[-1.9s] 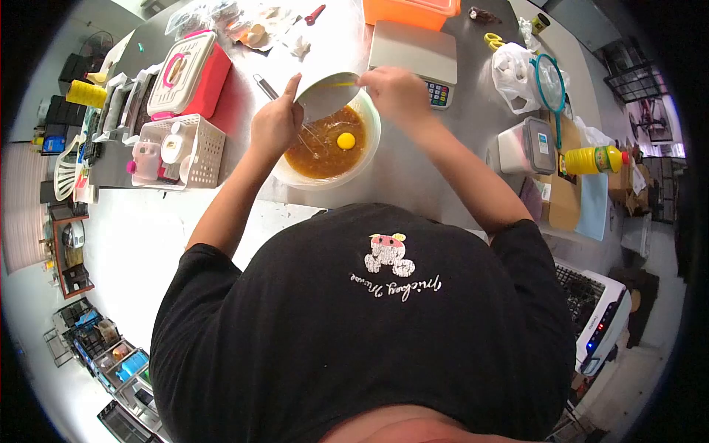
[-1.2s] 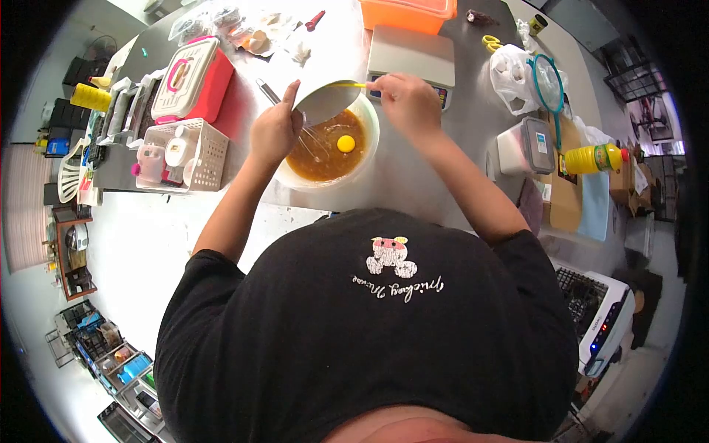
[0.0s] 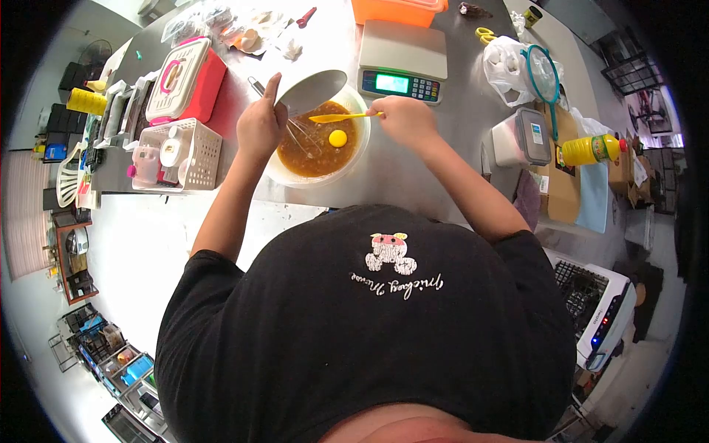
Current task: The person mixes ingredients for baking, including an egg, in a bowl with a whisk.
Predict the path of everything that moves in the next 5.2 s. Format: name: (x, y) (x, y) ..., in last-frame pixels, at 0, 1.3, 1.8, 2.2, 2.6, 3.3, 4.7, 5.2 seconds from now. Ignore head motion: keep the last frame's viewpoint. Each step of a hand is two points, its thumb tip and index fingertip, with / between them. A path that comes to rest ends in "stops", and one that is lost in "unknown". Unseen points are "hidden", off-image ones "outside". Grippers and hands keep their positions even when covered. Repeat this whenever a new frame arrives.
small white ceramic bowl: (311, 91) (405, 127) (438, 147) stops
yellow spatula: (345, 116) (478, 108) (466, 151) (491, 157) stops
knife with dark wooden handle: (485, 159) (485, 159) (485, 159) (485, 159) (504, 165) (539, 208) (508, 172) (535, 226)
white egg: hidden hidden hidden hidden hidden (490, 75) (448, 142) (440, 140)
left hand: (279, 106)/(275, 74) (376, 137)/(381, 146) (421, 151)/(417, 161) (483, 103)/(474, 102) (505, 62)/(505, 56) (494, 68)/(491, 71) (447, 142)/(444, 141) (435, 139)/(433, 142)
right hand: (385, 115)/(373, 115) (509, 137)/(500, 120) (486, 166)/(478, 155) (513, 192)/(516, 185) (486, 201)/(497, 188) (519, 235)/(523, 222) (495, 191)/(498, 170) (523, 240)/(531, 222)

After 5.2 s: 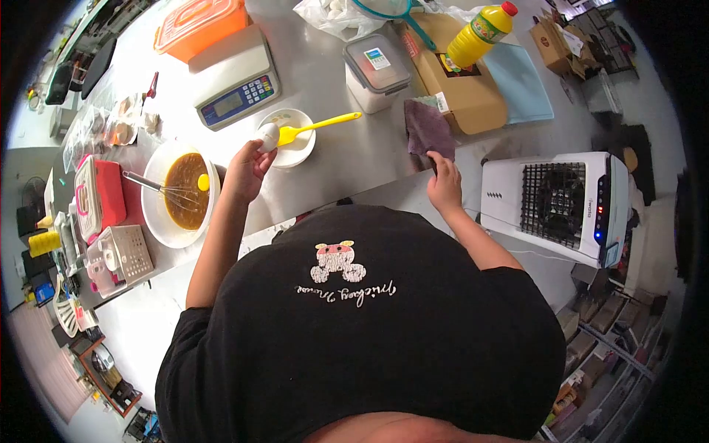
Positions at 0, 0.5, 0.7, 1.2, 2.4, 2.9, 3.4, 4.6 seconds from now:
knife with dark wooden handle: (428, 159) (407, 125) stops
left hand: (258, 141)/(264, 142) (266, 137)/(272, 136) (260, 136)/(267, 131) (259, 139)/(264, 130) (273, 144)/(270, 137) (273, 144)/(269, 138) (273, 143)/(266, 138) (263, 150)/(256, 132)
right hand: (436, 177)/(432, 154) (414, 138)/(417, 114) (405, 123)/(421, 98) (275, 145)/(276, 125) (275, 146)/(280, 129) (273, 147)/(281, 131) (280, 143)/(283, 130) (298, 144)/(287, 128)

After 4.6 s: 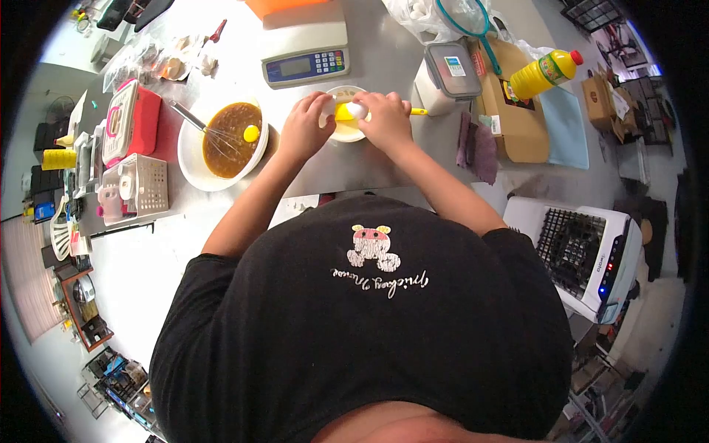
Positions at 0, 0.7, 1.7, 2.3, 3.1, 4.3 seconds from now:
white egg: (345, 111) (274, 84) (184, 42) hidden hidden hidden
crumpled white tissue: (207, 65) (207, 65) (207, 65) (207, 40) (194, 63) (156, 97)
left hand: (330, 116)/(329, 97) (258, 86)/(275, 82) (191, 48)/(189, 38) (202, 41)/(205, 38) (199, 62)/(206, 55) (161, 96)/(165, 112)
right hand: (364, 121)/(358, 102) (283, 94)/(280, 63) (333, 121)/(335, 91) (216, 66)/(217, 42) (204, 66)/(207, 50) (257, 102)/(255, 83)

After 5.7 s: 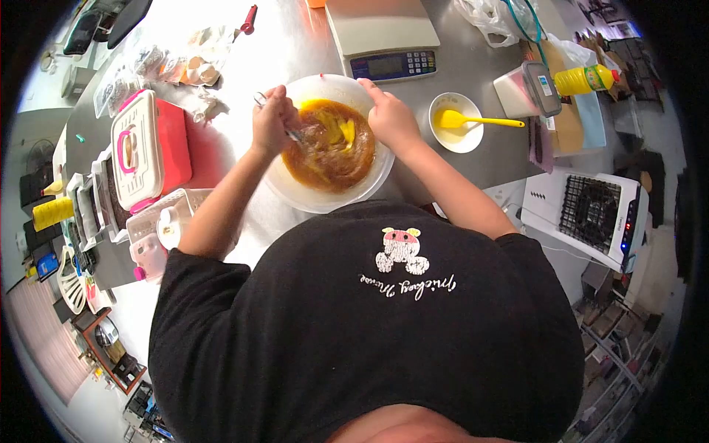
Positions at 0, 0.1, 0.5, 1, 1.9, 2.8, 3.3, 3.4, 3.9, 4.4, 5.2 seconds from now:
metal whisk: (297, 137) (281, 122) (281, 110) (297, 133) (307, 130) (307, 104) (285, 108) (295, 88) (298, 131) (282, 83) (307, 92)
left hand: (274, 85)/(273, 107) (273, 74)/(269, 97) (253, 62)/(258, 84) (287, 81)/(287, 98) (287, 86)/(290, 103) (274, 66)/(284, 80) (278, 57)/(279, 76) (264, 52)/(272, 68) (288, 80)/(288, 96) (262, 40)/(268, 58) (276, 52)/(284, 69)
right hand: (378, 109)/(363, 84) (379, 107)/(363, 82) (376, 106)/(359, 81) (378, 108)/(362, 83) (375, 102)/(361, 81) (373, 102)/(360, 81) (376, 99)/(359, 79) (376, 97)/(360, 77) (374, 94)/(357, 75) (366, 93)/(350, 76) (366, 95)/(348, 77)

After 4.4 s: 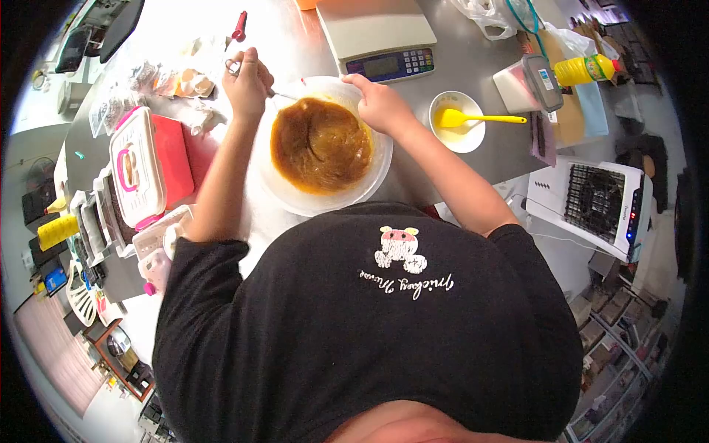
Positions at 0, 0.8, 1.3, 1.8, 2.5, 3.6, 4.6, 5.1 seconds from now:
small white ceramic bowl: (456, 122) (456, 122) (456, 122) (456, 122) (462, 124) (352, 151) (314, 163) (302, 161)
yellow spatula: (480, 119) (480, 119) (480, 119) (480, 119) (461, 112) (402, 108) (346, 118) (324, 106)
metal whisk: (277, 95) (303, 103) (296, 156) (273, 146) (311, 191) stops
left hand: (252, 52)/(260, 70) (268, 64)/(277, 81) (280, 102)/(279, 115) (226, 138)/(228, 142) (446, 138)/(435, 135) (317, 178)/(305, 161) (285, 192)/(261, 165) (271, 193)/(245, 167)
right hand: (364, 99)/(346, 81) (364, 101)/(345, 82) (373, 103)/(353, 86) (426, 98)/(422, 70) (510, 122)/(490, 109) (486, 121)/(454, 116) (405, 125)/(370, 123) (388, 112)/(356, 113)

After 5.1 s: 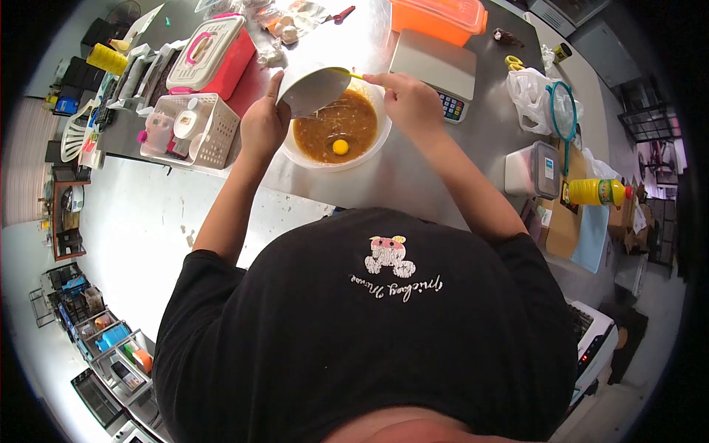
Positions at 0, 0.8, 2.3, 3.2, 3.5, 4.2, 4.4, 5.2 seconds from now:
small white ceramic bowl: (315, 91) (318, 86) (386, 107) (464, 153) stops
yellow spatula: (353, 75) (333, 90) (467, 106) (472, 169) (472, 175) stops
metal whisk: (307, 116) (307, 116) (307, 116) (307, 116) (300, 115) (302, 90) (318, 118) (317, 69)
left hand: (281, 104)/(280, 73) (284, 100)/(282, 70) (359, 119)/(369, 129) (358, 167)/(359, 149) (269, 118)/(262, 113) (302, 43)/(297, 67) (324, 85)/(322, 102) (312, 35)/(308, 51)
right hand: (389, 94)/(367, 82) (376, 101)/(354, 94) (493, 152)/(486, 123) (475, 188)/(477, 161) (392, 128)/(409, 110) (387, 119)/(395, 103) (387, 121)/(395, 104) (385, 118)/(388, 94)

